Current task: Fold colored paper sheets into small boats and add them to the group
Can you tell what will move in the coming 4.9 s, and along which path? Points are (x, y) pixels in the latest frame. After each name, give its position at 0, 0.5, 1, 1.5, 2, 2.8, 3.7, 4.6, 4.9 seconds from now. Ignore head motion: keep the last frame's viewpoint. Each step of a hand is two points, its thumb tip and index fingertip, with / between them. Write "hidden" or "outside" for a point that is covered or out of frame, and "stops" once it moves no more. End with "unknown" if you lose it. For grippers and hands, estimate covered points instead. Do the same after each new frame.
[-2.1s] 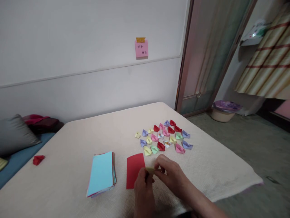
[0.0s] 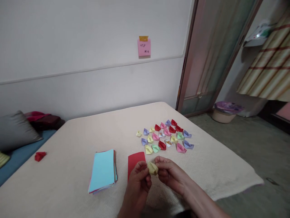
left hand: (149, 168)/(146, 164) (156, 173)/(149, 161) (154, 170)/(153, 168) (152, 169)/(152, 168) (148, 168)/(149, 169) (149, 169)/(153, 168) (146, 168)/(149, 166) (149, 170)/(153, 164) (149, 167)/(147, 161)
right hand: (156, 166)/(157, 163) (155, 167)/(157, 164) (155, 166)/(158, 164) (154, 166)/(157, 164) (154, 168)/(152, 164) (154, 174)/(150, 171) (156, 168)/(150, 165) (156, 168)/(151, 168) (157, 168)/(152, 168)

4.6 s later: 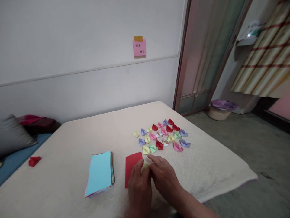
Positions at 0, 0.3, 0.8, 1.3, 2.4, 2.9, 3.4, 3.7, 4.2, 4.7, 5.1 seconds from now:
left hand: (146, 171)/(149, 164) (145, 168)/(144, 162) (146, 168)/(147, 166) (146, 168)/(145, 165) (149, 171)/(145, 159) (152, 172)/(148, 161) (154, 172)/(148, 161) (152, 168)/(146, 160) (146, 168)/(147, 164) (145, 165)/(144, 160) (149, 167)/(145, 161)
right hand: (153, 168)/(148, 169) (153, 169)/(149, 169) (151, 168)/(147, 169) (152, 169)/(149, 172) (150, 166)/(147, 168) (154, 164)/(151, 170) (155, 163)/(153, 171) (153, 163)/(149, 167) (155, 163)/(148, 162) (155, 166)/(151, 169) (153, 166)/(149, 167)

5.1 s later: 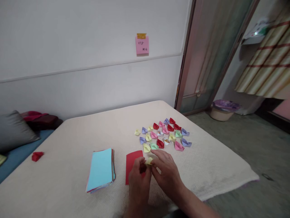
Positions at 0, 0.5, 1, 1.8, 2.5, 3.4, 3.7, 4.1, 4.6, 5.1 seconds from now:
yellow paper boat: (149, 162) (149, 164) (148, 164) (150, 163) (151, 164) (170, 148) stops
left hand: (150, 165)/(146, 158) (148, 165)/(146, 158) (150, 168)/(149, 158) (150, 165)/(147, 157) (150, 165)/(147, 158) (145, 168)/(145, 161) (146, 168)/(146, 162) (146, 168)/(146, 163) stops
right hand: (154, 164)/(150, 165) (152, 165)/(150, 166) (153, 165)/(149, 166) (154, 163)/(153, 168) (155, 164)/(155, 169) (176, 144)/(175, 146) (184, 143)/(181, 143) (179, 149)/(176, 150) (180, 152)/(176, 152) (181, 145)/(179, 147)

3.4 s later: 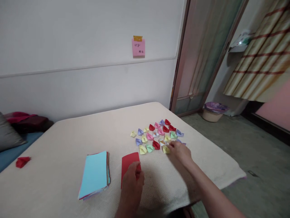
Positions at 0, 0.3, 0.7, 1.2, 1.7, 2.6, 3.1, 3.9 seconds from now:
right hand: (172, 145)/(171, 147) (179, 144)/(177, 145) (174, 150)/(171, 151) (175, 153)/(171, 153) (176, 147)/(174, 149) (190, 144)/(185, 146) (188, 145)/(184, 146) (174, 153)/(170, 154)

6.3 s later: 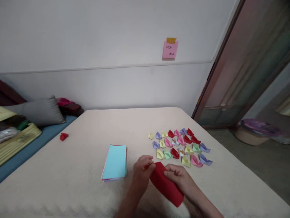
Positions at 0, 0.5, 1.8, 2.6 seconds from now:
red paper sheet: (166, 183) (163, 177) (167, 177) (164, 167)
left hand: (154, 164)/(157, 167) (154, 169)/(157, 167) (153, 163)/(152, 160) (158, 166)/(160, 164)
right hand: (163, 171)/(165, 178) (168, 169)/(167, 172) (174, 166)/(172, 165) (179, 157)/(176, 162)

